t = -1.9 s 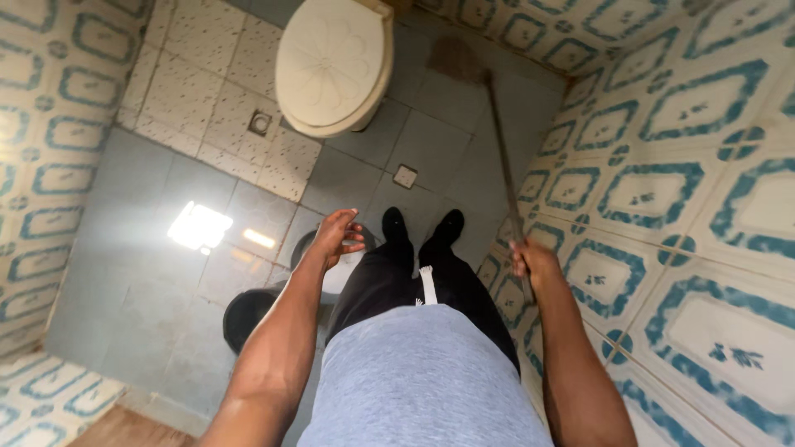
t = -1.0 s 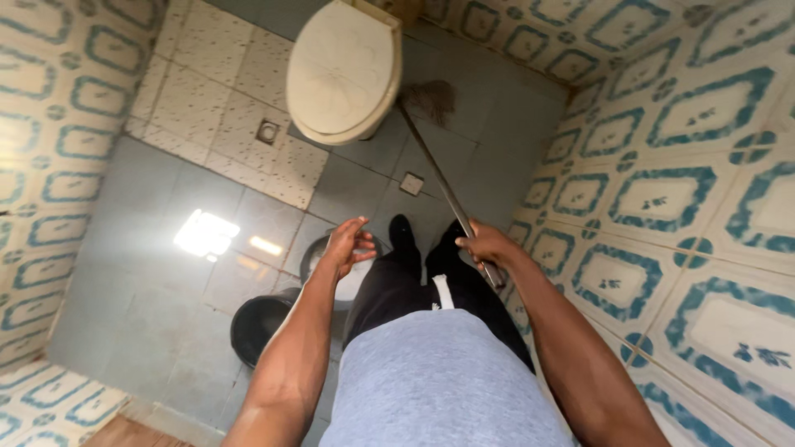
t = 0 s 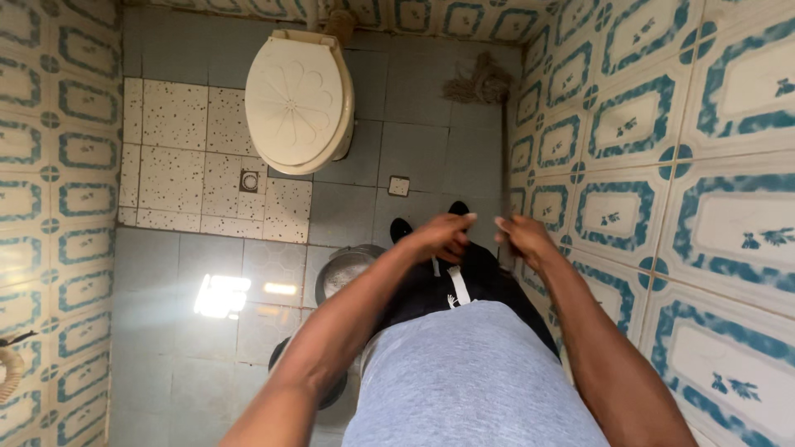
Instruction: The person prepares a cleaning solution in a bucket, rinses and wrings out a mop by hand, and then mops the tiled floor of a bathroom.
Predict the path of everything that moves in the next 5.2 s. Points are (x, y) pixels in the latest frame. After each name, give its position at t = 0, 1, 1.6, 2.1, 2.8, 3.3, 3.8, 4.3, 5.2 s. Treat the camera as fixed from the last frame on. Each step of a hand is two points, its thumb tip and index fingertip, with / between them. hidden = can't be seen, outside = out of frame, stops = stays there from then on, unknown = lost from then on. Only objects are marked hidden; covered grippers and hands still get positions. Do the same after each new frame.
string mop with long metal handle: (506, 155) (364, 134) (481, 143) (422, 122) (470, 122) (465, 126) (401, 136) (507, 163) (403, 131)
left hand: (468, 218)/(466, 225) (371, 193)/(370, 195) (452, 226)/(445, 227) (420, 175)/(415, 181) (460, 206)/(458, 204) (452, 190)/(445, 196) (429, 202)/(428, 201) (471, 245)/(473, 249) (417, 206)/(420, 208)
right hand: (499, 219)/(511, 217) (518, 207)/(514, 208) (545, 228)/(541, 228) (551, 227)/(549, 225) (573, 228)/(568, 228) (565, 231)/(559, 232) (564, 225)/(559, 225) (559, 247)/(554, 246) (553, 239)/(549, 239)

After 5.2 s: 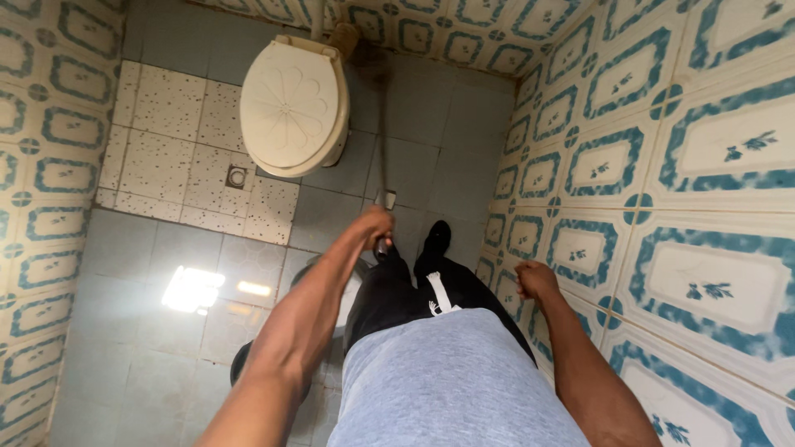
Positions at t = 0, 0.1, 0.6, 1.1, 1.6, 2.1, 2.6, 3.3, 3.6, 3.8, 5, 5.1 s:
string mop with long metal handle: (381, 147) (414, 149) (463, 163) (361, 160) (452, 164) (437, 173) (367, 181) (483, 184) (411, 193) (373, 194) (511, 213) (496, 211)
left hand: (389, 221)/(391, 223) (401, 228)/(403, 228) (432, 234)/(427, 235) (376, 233)/(379, 233) (432, 242)/(431, 245) (416, 244)/(402, 251) (390, 248)/(389, 259) (445, 265)/(435, 268) (398, 268)/(391, 270) (380, 259)/(373, 263) (405, 228)/(404, 228) (372, 239)/(372, 238)
right hand: (518, 267)/(515, 267) (522, 272)/(519, 271) (525, 273)/(521, 273) (527, 265)/(522, 265) (531, 265)/(528, 266) (533, 280)/(528, 279) (527, 265)/(524, 263) (534, 279)/(530, 280) (524, 272)/(520, 275) (517, 256)/(513, 255) (522, 277)/(530, 253) (503, 266)/(511, 242)

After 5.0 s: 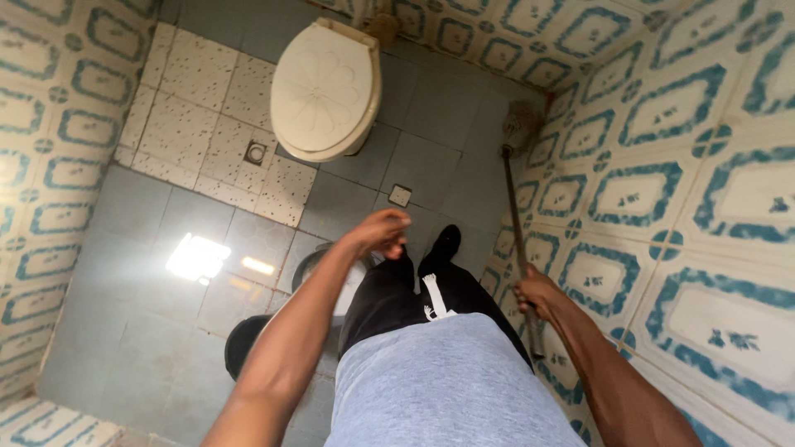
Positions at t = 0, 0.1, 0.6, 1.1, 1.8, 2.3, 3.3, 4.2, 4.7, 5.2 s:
string mop with long metal handle: (515, 221) (500, 217) (413, 188) (525, 223) (448, 190) (480, 156) (440, 138) (524, 173) (445, 121) (500, 165)
left hand: (408, 220)/(406, 221) (372, 227)/(373, 226) (333, 245)/(337, 246) (350, 171)/(356, 175) (322, 233)/(329, 235) (319, 208)/(324, 210) (307, 229)/(314, 230) (376, 193)/(376, 197) (322, 248)/(324, 250) (348, 209)/(349, 213)
right hand: (517, 285)/(529, 263) (500, 273)/(511, 250) (435, 232)/(437, 217) (522, 280)/(523, 271) (452, 234)/(445, 222) (499, 200)/(496, 199) (459, 190)/(459, 166) (521, 210)/(523, 210) (471, 161)/(472, 154) (515, 220)/(517, 212)

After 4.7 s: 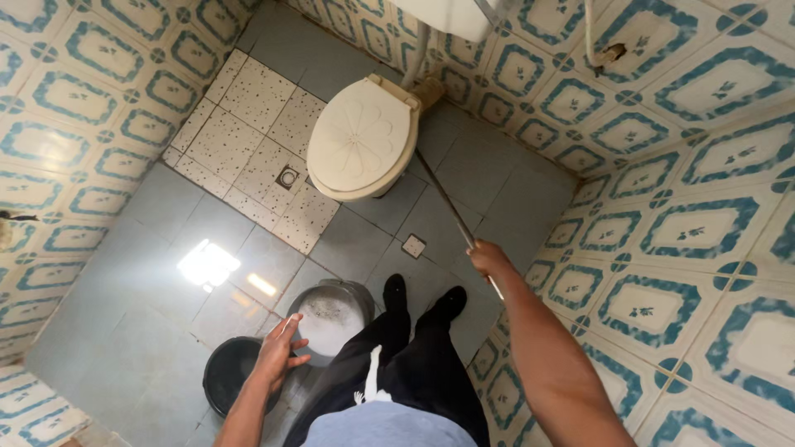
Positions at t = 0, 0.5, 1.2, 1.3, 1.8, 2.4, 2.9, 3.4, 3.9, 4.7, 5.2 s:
string mop with long metal handle: (450, 205) (498, 259) (465, 300) (453, 283) (439, 228) (515, 332) (451, 291) (455, 260) (499, 346) (437, 251) (486, 242)
left hand: (295, 318)/(301, 315) (331, 282)/(335, 281) (337, 278)/(340, 278) (328, 285)/(333, 285) (321, 281)/(334, 280) (380, 278)/(387, 279) (339, 293)/(348, 293) (327, 304)/(336, 301) (363, 289)/(370, 288) (328, 313)/(336, 309) (349, 304)/(351, 299)
right hand: (468, 251)/(473, 241) (504, 322)/(509, 311) (459, 368)/(480, 340) (450, 350)/(468, 318) (449, 277)/(462, 258) (499, 402)/(509, 383) (447, 346)/(463, 323) (480, 335)/(486, 317) (489, 419)/(499, 401) (459, 317)/(446, 312) (492, 297)/(489, 287)

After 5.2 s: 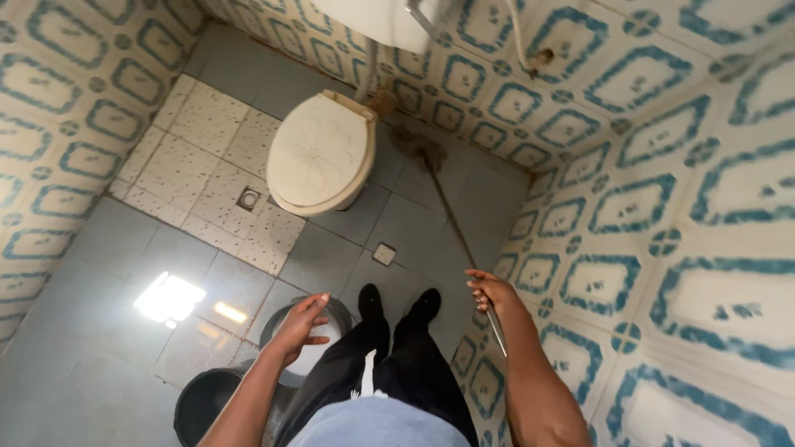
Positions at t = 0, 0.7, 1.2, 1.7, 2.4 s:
string mop with long metal handle: (457, 228) (463, 260) (411, 221) (455, 256) (411, 314)
left hand: (324, 299)/(326, 297) (347, 298)/(347, 295) (306, 326)/(309, 321) (324, 298)/(326, 294) (288, 312)/(296, 307)
right hand: (469, 282)/(465, 273) (443, 301)/(461, 292) (435, 267)/(443, 250) (464, 312)/(469, 300) (407, 373)/(428, 356)

